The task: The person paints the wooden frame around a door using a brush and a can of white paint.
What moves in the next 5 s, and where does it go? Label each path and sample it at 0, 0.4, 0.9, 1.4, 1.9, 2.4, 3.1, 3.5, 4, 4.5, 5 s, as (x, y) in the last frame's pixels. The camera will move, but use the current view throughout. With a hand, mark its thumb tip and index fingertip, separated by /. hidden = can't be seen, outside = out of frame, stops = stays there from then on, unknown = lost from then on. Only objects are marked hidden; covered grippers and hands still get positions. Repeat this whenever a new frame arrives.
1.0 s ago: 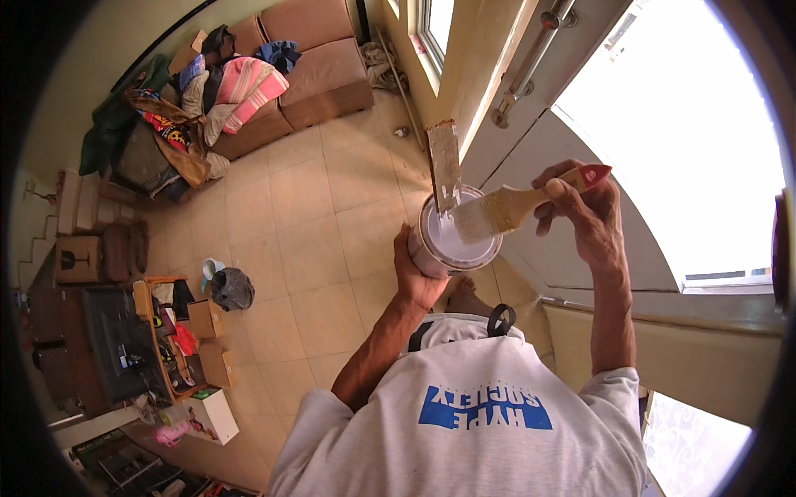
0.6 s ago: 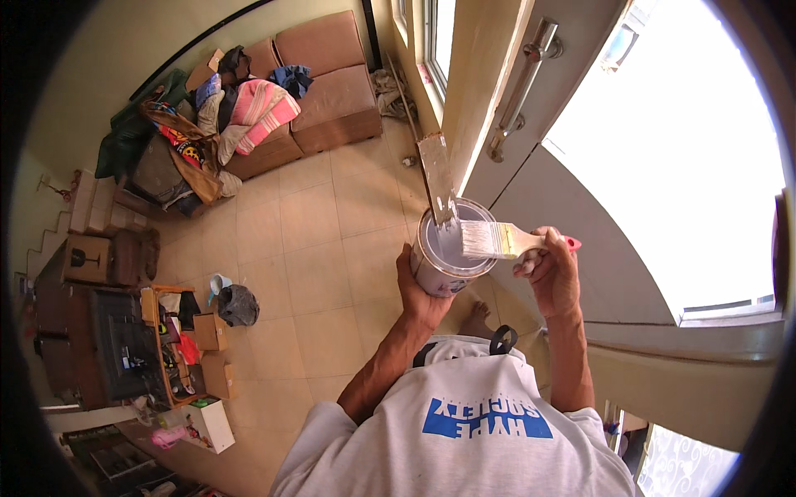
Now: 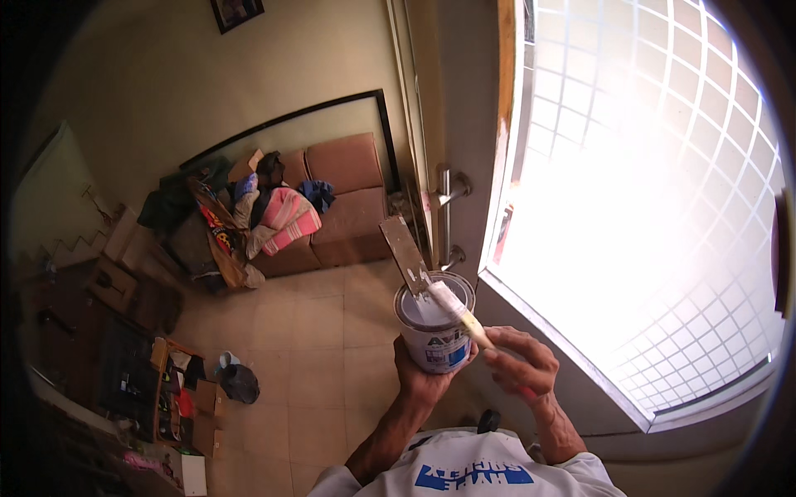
white paint can with stirring stick: (435, 326) (435, 290) (405, 324) (390, 343) stops
paintbrush with red-tipped wooden handle: (475, 331) (524, 258) (557, 99) (553, 114) (546, 115) (528, 200) (552, 50) (539, 123) (548, 64) (538, 134) (537, 163)
left hand: (402, 328)/(438, 313) (403, 295)/(451, 278) (373, 324)/(414, 308) (360, 341)/(397, 327) stops
right hand: (485, 364)/(485, 351) (530, 291)/(541, 274) (558, 123)/(565, 99) (558, 122)/(556, 107) (551, 134)/(552, 111) (531, 205)/(531, 189) (551, 71)/(558, 46) (536, 139)/(539, 118) (547, 80)/(551, 58) (534, 152)/(540, 130) (537, 173)/(544, 151)

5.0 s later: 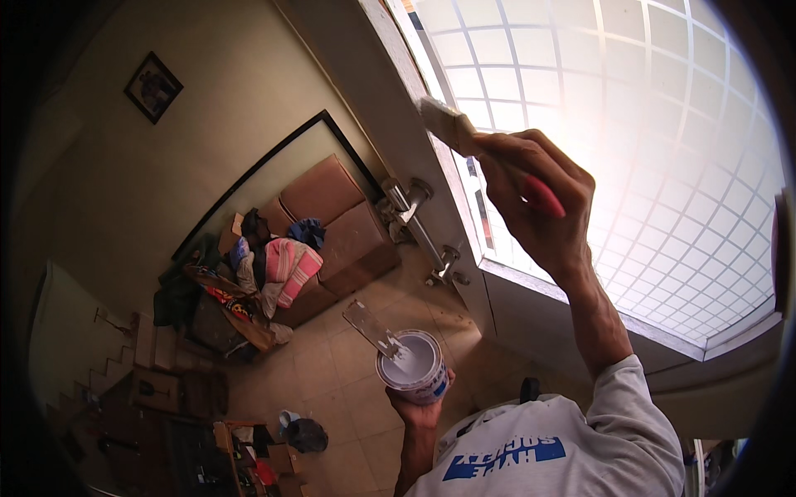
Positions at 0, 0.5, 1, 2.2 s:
paintbrush with red-tipped wooden handle: (480, 148) (463, 102) (487, 154) (493, 168)
right hand: (486, 158)/(482, 132) (468, 123)/(463, 95) (492, 164)/(484, 141) (497, 185)/(493, 163)

